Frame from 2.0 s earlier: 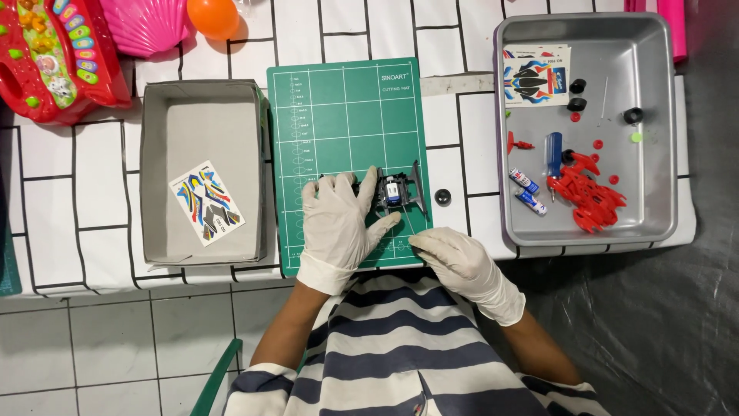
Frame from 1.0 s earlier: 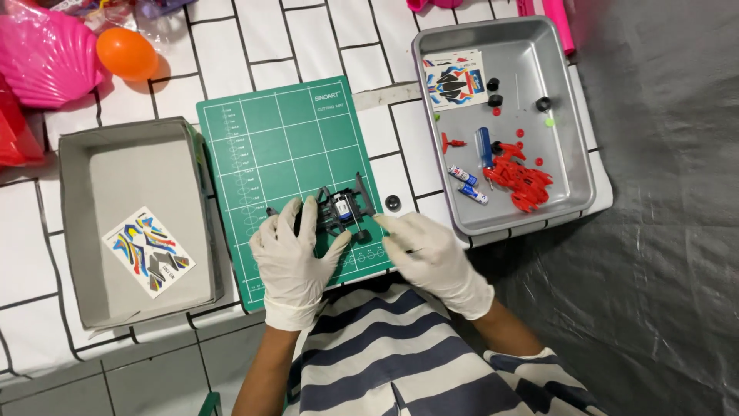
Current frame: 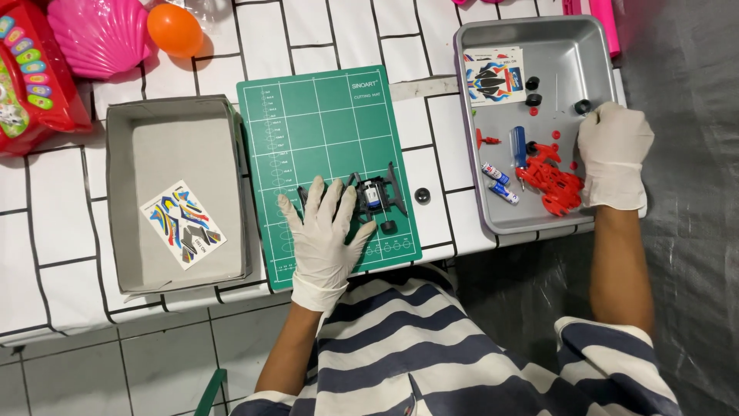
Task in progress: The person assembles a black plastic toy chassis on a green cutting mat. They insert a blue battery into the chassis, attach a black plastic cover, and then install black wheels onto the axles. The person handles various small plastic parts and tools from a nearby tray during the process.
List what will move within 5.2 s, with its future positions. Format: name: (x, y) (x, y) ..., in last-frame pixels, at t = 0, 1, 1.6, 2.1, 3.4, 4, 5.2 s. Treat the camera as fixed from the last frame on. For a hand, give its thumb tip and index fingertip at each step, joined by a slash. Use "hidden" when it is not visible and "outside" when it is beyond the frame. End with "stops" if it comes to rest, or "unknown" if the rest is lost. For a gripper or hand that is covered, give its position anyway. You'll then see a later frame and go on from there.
left hand: (375, 220)/(351, 189) (374, 221)/(351, 188) (368, 202)/(355, 176) (368, 183)/(371, 180) (381, 214)/(375, 177) (384, 237)/(374, 182) (383, 238)/(359, 178)
right hand: (601, 118)/(598, 123) (377, 175)/(375, 178) (400, 220)/(393, 205) (386, 230)/(380, 217) (394, 235)/(403, 211) (389, 229)/(401, 217) (417, 209)/(422, 188)

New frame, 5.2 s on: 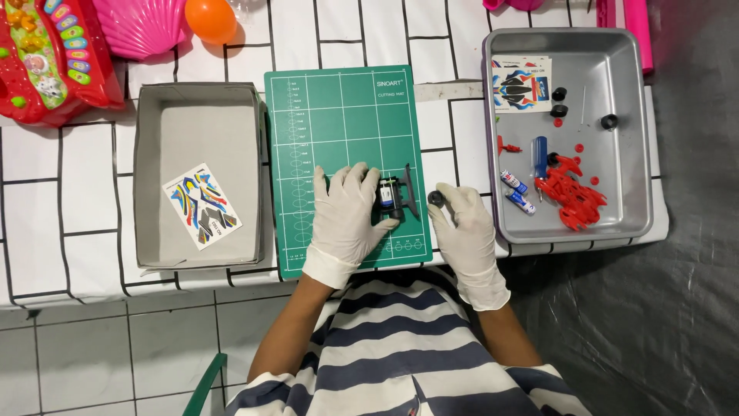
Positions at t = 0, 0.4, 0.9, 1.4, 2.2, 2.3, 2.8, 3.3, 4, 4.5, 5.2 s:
black toy car chassis: (373, 194) (378, 211) (378, 211) (377, 211) (376, 212) (377, 211) (375, 206) (377, 211) (377, 211) (368, 192) (368, 192)
black wheel with metal axle: (396, 215) (397, 236) (395, 234) (396, 234) (395, 234) (396, 234) (395, 226) (398, 234) (399, 222) (400, 213) (400, 213)
black toy wheel: (435, 199) (427, 173) (403, 187) (402, 187) (400, 188) (401, 187) (397, 182) (393, 183) (394, 176) stops
black toy tire: (608, 121) (608, 121) (608, 121) (608, 121) (608, 121) (608, 121) (608, 121) (608, 121) (608, 121) (614, 116) (622, 108)
left hand: (395, 232)/(377, 170) (391, 231)/(394, 192) (391, 229)/(397, 192) (392, 224)/(395, 192) (391, 235)/(395, 192) (392, 234)/(394, 192) (392, 237)/(388, 177) (380, 243)/(385, 186) (378, 235)/(387, 185) (392, 227)/(381, 166) (397, 229)/(378, 169)
right hand: (432, 207)/(439, 185) (422, 185)/(425, 156) (404, 186)/(400, 174) (403, 188)/(401, 174) (401, 189)/(399, 176) (401, 190)/(398, 176) (388, 232)/(392, 170) (382, 243)/(384, 169) (384, 232)/(385, 174) (581, 124)/(582, 109) (603, 110)/(603, 92)

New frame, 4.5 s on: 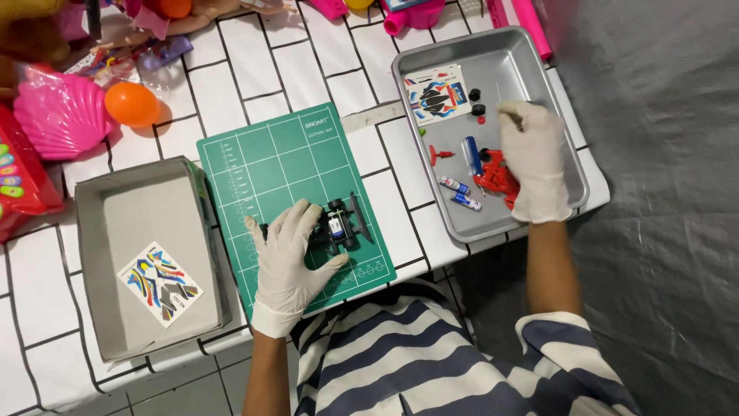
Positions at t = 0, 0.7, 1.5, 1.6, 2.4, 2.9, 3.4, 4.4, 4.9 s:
black toy tire: (515, 106) (528, 96) hidden hidden (320, 162) stops
black toy wheel: (475, 94) (475, 94) (472, 91) (469, 90) (333, 155) stops
black toy wheel: (478, 110) (478, 110) (485, 94) (483, 93) (340, 167) stops
small black wheel hub: (485, 155) (485, 155) (485, 155) (485, 155) (485, 155) (492, 147) (389, 148) (333, 163) (333, 163)
left hand: (346, 256)/(319, 203) (351, 257)/(316, 207) (348, 256)/(311, 206) (348, 256)/(310, 206) (345, 256)/(302, 208) (346, 258)/(309, 212) (343, 257)/(302, 210) (339, 254)/(297, 211) (336, 250)/(293, 211)
right hand: (497, 118)/(494, 105) (515, 101)/(510, 85) (470, 106)/(465, 82) (467, 104)/(463, 81) (354, 149)/(334, 131) (490, 159)/(481, 144) (389, 164)/(376, 146) (491, 94)/(494, 94) (306, 168)/(306, 167)

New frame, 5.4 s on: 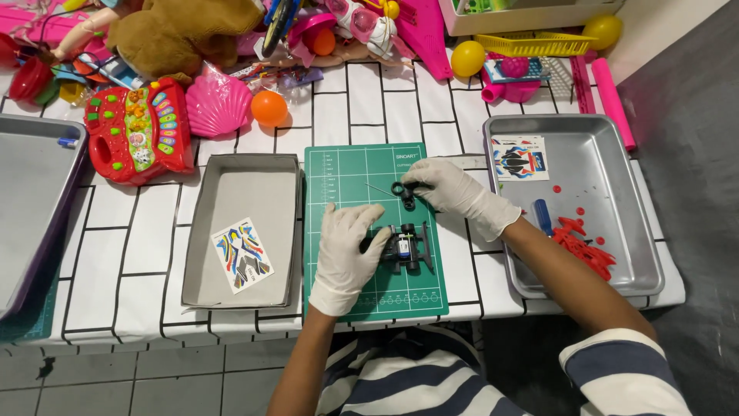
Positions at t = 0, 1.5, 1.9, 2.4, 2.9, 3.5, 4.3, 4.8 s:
black toy tire: (398, 188) (387, 178) (388, 178) (387, 177) (381, 175) (375, 175) (389, 187) (388, 189)
small black wheel hub: (406, 195) (406, 195) (406, 195) (406, 195) (406, 195) (406, 195) (435, 187) (413, 196)
left hand: (391, 232)/(382, 208) (406, 191)/(397, 177) (405, 189)/(399, 175) (403, 188)/(399, 175) (392, 183)/(397, 163) (389, 188)/(392, 162) (407, 193)/(408, 186) (401, 199)/(401, 191)
right hand: (413, 188)/(399, 179) (396, 180)/(394, 173) (401, 178)/(394, 173) (424, 190)/(399, 175) (400, 182)/(393, 180) (400, 183)/(389, 169) (433, 194)/(430, 181) (412, 196)/(405, 187)

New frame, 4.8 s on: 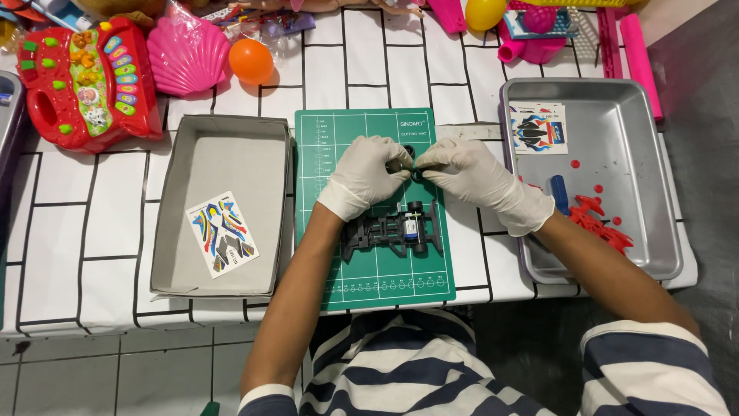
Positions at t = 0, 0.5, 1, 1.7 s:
black toy tire: (394, 165) (382, 157) (380, 156) (368, 151)
left hand: (408, 177)/(408, 167) (398, 167)/(394, 159) (397, 162)/(391, 159) (385, 154)/(383, 154)
right hand: (422, 173)/(415, 164) (424, 175)/(420, 180) (419, 172)/(423, 182) (420, 181)/(410, 172)

